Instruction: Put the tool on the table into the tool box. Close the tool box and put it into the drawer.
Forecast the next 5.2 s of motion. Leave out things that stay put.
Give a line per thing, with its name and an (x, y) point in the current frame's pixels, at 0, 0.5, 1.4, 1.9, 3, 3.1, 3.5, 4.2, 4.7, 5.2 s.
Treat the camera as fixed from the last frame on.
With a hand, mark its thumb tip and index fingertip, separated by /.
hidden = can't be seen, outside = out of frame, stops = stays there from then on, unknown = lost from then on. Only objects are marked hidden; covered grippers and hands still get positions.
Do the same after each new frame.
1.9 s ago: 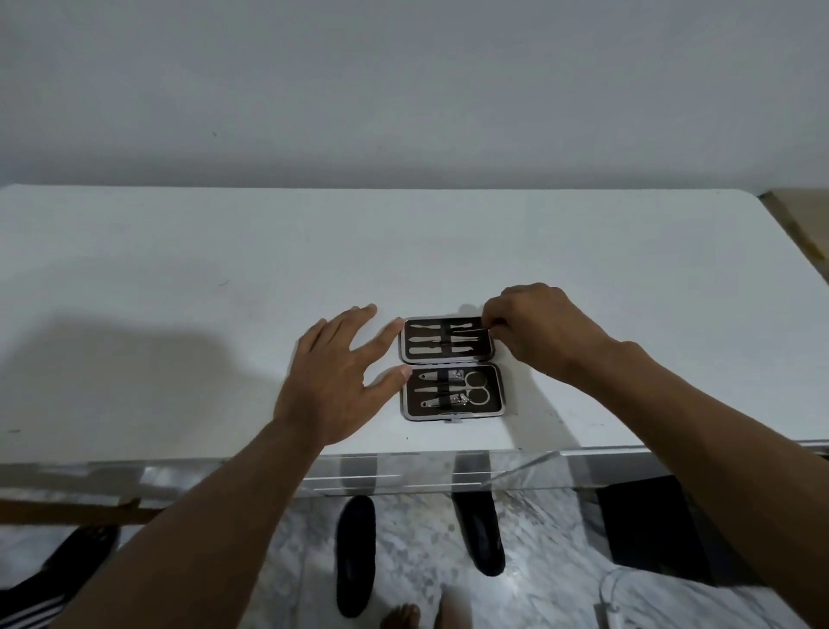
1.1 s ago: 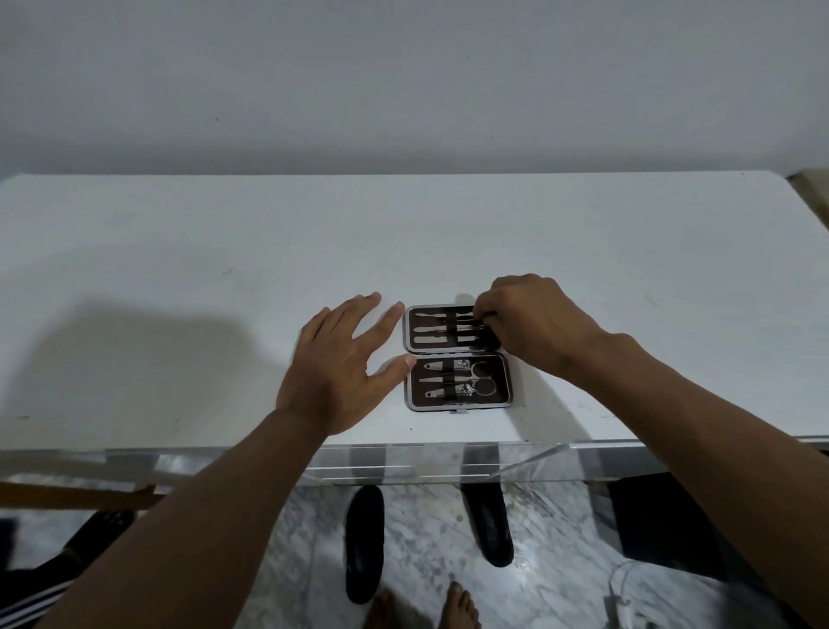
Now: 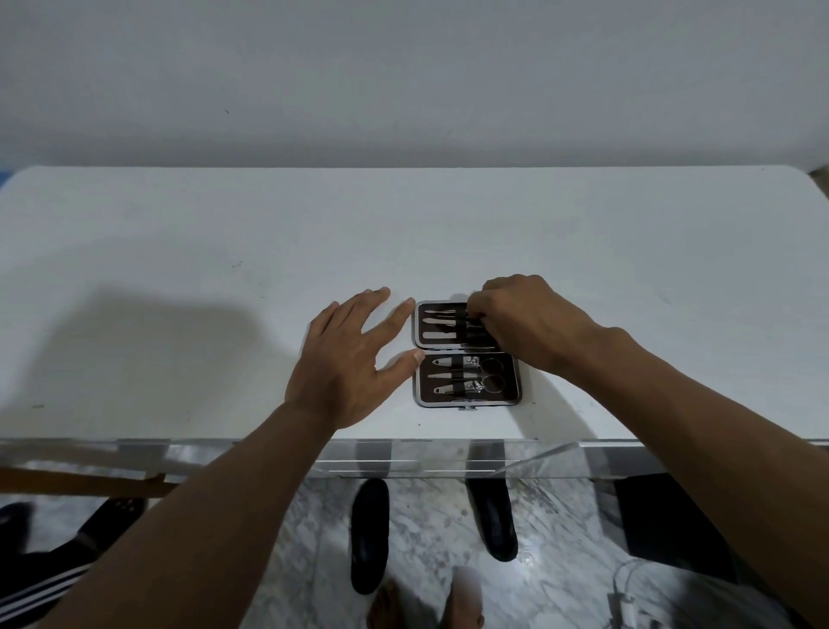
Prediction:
brown checkered manicure case: (466, 354) (466, 354) (466, 354) (451, 343) (447, 338) (446, 339) (452, 352) (453, 357) stops
left hand: (413, 349)/(404, 301) (414, 348)/(405, 305) (415, 348)/(406, 306) (403, 340)/(400, 313) (399, 360)/(398, 309) (399, 358)/(397, 302) (408, 295)/(422, 330) (415, 366)/(411, 333) (416, 370)/(402, 336) (414, 375)/(408, 376)
right hand: (492, 308)/(476, 315) (482, 311)/(464, 312) (518, 337)/(527, 316) (497, 371)/(491, 347) (490, 325)/(492, 324) (489, 314)/(493, 311) (500, 289)/(496, 320) (494, 360)/(503, 346) (487, 365)/(505, 356) (490, 367)/(505, 358)

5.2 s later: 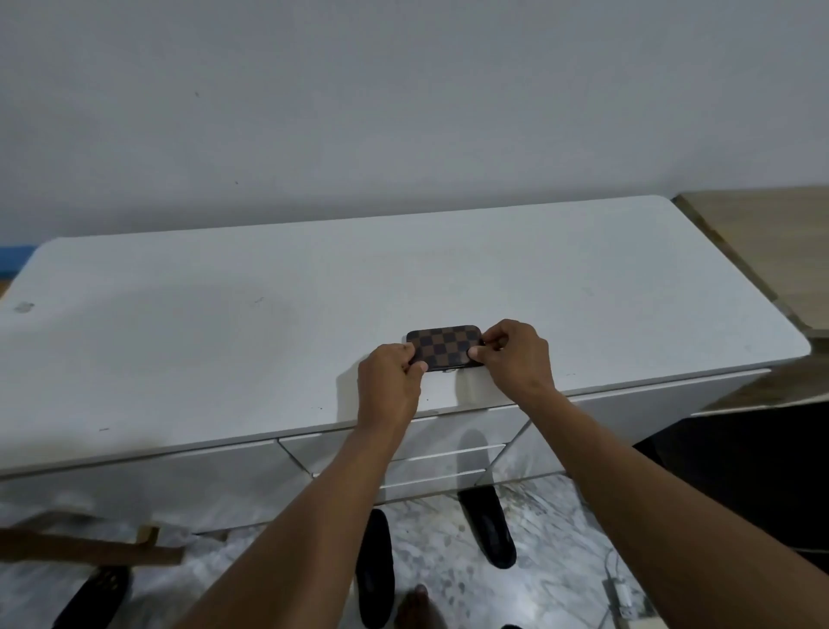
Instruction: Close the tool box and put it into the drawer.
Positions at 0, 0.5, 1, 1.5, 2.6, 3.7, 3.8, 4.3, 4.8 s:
brown checkered manicure case: (444, 348) (445, 349) (445, 349) (445, 349) (445, 349) (440, 349) (439, 349) (451, 376) (456, 459)
white drawer: (421, 436) (421, 436) (418, 437) (422, 452) (431, 524) stops
left hand: (419, 362)/(414, 365) (411, 379)/(409, 356) (426, 470)/(402, 411) (431, 481)/(404, 449) outside/(413, 599) (402, 391)/(381, 358) (402, 391)/(381, 358) (400, 401)/(381, 363) (401, 428)/(381, 384)
right hand: (473, 349)/(483, 342) (488, 378)/(497, 355) (466, 460)/(475, 405) (468, 456)/(476, 434) (514, 628)/(523, 608) (440, 374)/(442, 327) (436, 373)/(439, 329) (449, 403)/(460, 369) (454, 491)/(463, 444)

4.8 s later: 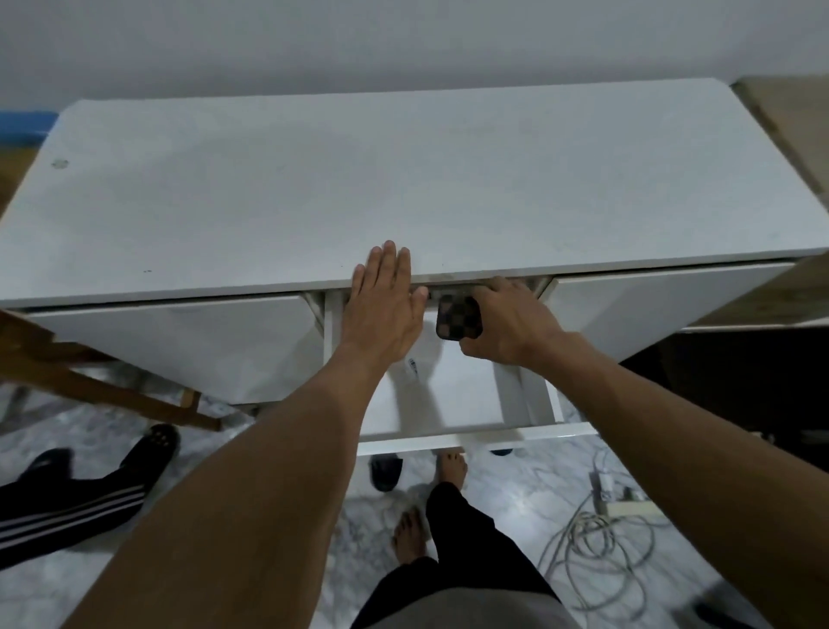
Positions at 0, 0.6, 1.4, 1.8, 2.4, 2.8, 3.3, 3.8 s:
brown checkered manicure case: (466, 318) (445, 347) (445, 342) (451, 353) (451, 353) (451, 353) (451, 353) hidden
white drawer: (443, 379) (443, 379) (443, 379) (443, 379) (440, 386) (436, 364) (432, 322) (432, 316)
left hand: (417, 285)/(400, 247) (421, 287)/(399, 251) (421, 293)/(398, 250) (432, 382)/(411, 332) (436, 501)/(407, 444) (434, 467)/(402, 415) (428, 359)/(397, 321) (417, 332)/(394, 294)
right hand: (462, 341)/(474, 306) (446, 364)/(451, 334) (444, 351)/(451, 317) (470, 368)/(481, 344) (491, 483)/(506, 427) (484, 457)/(501, 398) (459, 351)/(486, 313) (452, 323)/(481, 287)

